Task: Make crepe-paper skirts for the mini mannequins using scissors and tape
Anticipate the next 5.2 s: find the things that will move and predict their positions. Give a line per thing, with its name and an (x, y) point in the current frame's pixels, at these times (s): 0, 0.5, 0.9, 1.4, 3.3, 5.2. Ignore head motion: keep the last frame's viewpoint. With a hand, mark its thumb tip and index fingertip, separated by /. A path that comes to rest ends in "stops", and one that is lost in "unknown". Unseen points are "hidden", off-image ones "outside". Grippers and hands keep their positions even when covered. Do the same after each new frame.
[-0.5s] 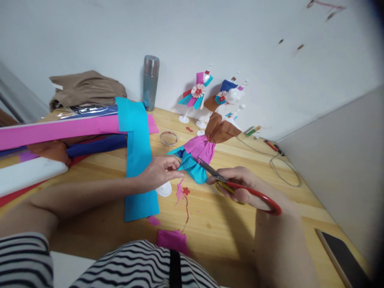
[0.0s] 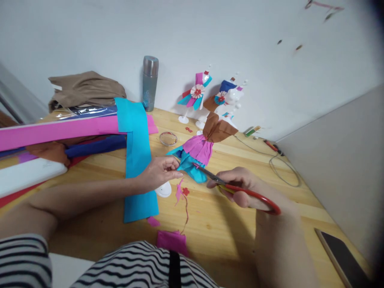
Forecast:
mini mannequin in brown, pink and turquoise paper dress: (197, 150) (194, 144) (193, 145) (194, 146) (188, 135) (207, 167)
scissors with red and yellow handles: (228, 186) (231, 181) (230, 180) (230, 180) (200, 181) (199, 201)
left hand: (184, 174)/(173, 173) (183, 172)/(175, 170) (183, 173)/(175, 171) (183, 174)/(176, 172) (178, 159)/(170, 158) (179, 161)/(181, 169)
right hand: (231, 199)/(211, 194) (249, 193)/(213, 184) (243, 189)/(211, 184) (228, 192)/(211, 182) (195, 186)/(190, 169) (227, 153)/(218, 150)

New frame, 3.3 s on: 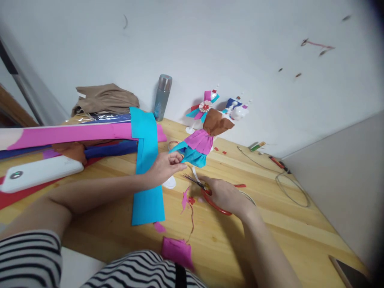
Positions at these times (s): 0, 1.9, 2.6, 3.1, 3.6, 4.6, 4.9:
mini mannequin in brown, pink and turquoise paper dress: (199, 144) (216, 175) (222, 187) (215, 182) (220, 186) (224, 193) (224, 193)
scissors with red and yellow handles: (207, 190) (211, 203) stops
left hand: (188, 165)/(180, 164) (189, 168)/(190, 175) unknown
right hand: (202, 194)/(197, 177) (236, 163)/(227, 160) (239, 212)/(227, 174) (227, 185)/(228, 160) (236, 190)/(228, 161) (245, 202)/(233, 171) (244, 201)/(234, 171)

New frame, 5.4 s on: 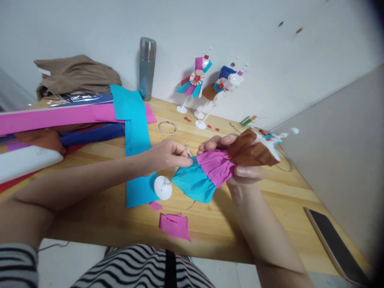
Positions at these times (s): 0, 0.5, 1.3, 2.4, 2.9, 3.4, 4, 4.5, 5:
mini mannequin in brown, pink and turquoise paper dress: (216, 166) (223, 162) (225, 163) (216, 146) (213, 146) (207, 143) (207, 142) (193, 129) (195, 132)
left hand: (194, 163)/(181, 166) (192, 155)/(188, 155) (195, 165)/(188, 172) (196, 150)/(192, 158) (205, 168)/(200, 165) (199, 157)/(191, 164) (194, 170)/(189, 170) (192, 159)/(185, 165) (192, 162)/(186, 168)
right hand: (239, 173)/(226, 142) (249, 166)/(236, 138) (252, 165)/(240, 137) (227, 129)/(229, 130) (226, 127)/(225, 129) (222, 130)/(219, 128) (225, 129)/(223, 127) (206, 141)/(209, 141) (210, 141)/(207, 146)

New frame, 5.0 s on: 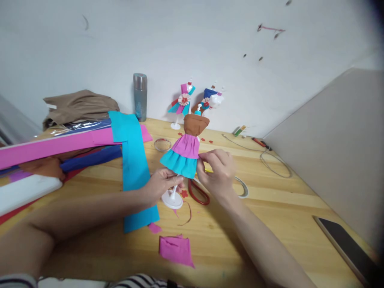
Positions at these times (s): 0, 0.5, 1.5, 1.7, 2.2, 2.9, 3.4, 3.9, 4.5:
mini mannequin in brown, pink and turquoise paper dress: (186, 149) (187, 149) (188, 148) (187, 148) (185, 150) (171, 136) (170, 135) (174, 140) (180, 145)
left hand: (187, 178)/(182, 185) (184, 178)/(181, 185) (184, 176)/(179, 182) (183, 176)/(179, 184) (184, 178)/(181, 182) (175, 160)/(173, 167) (172, 158)/(175, 165) (177, 164)/(177, 169) (179, 169)/(178, 177)
right hand: (200, 157)/(199, 161) (204, 158)/(202, 165) (206, 157)/(205, 166) (205, 157)/(202, 163) (195, 157)/(188, 146) (198, 179)/(202, 181) (198, 190)/(198, 186) (190, 161)/(185, 153) (188, 168)/(182, 161)

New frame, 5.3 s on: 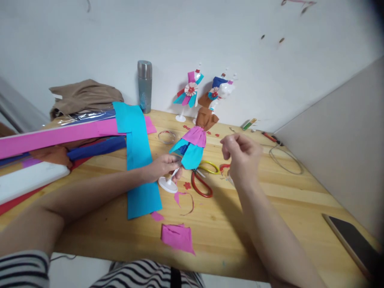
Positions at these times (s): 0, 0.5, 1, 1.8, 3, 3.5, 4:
mini mannequin in brown, pink and turquoise paper dress: (194, 139) (206, 151) (209, 149) (199, 134) (193, 136) (194, 136) (203, 153)
left hand: (185, 165)/(179, 174) (185, 166)/(181, 173) (183, 163)/(180, 169) (185, 159)/(178, 171) (181, 158)/(181, 160) (183, 161)/(178, 169) (181, 168)/(174, 175)
right hand: (221, 138)/(218, 148) (216, 135)/(201, 139) (223, 135)/(214, 135) (223, 135)/(212, 141) (190, 160)/(194, 169) (186, 166)/(193, 177) (219, 136)/(201, 144)

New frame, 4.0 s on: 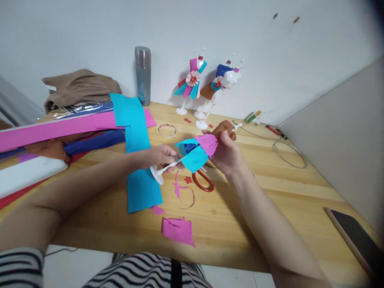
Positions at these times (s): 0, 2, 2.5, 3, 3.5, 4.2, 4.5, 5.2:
mini mannequin in brown, pink and turquoise paper dress: (205, 146) (187, 186) (194, 171) (203, 151) (180, 133) (178, 140) (173, 138) (176, 141)
scissors with red and yellow handles: (202, 175) (198, 166) (199, 163) (209, 172) (219, 155) (221, 175) (215, 186) (206, 179)
left hand: (181, 162)/(174, 169) (160, 174)/(161, 174) unknown
right hand: (222, 129)/(203, 137) (207, 175)/(204, 168) (204, 174)/(204, 165) (208, 163)/(204, 161) (219, 167)/(210, 152) (220, 188)/(200, 176) (213, 204)/(191, 185) (211, 192)/(185, 188)

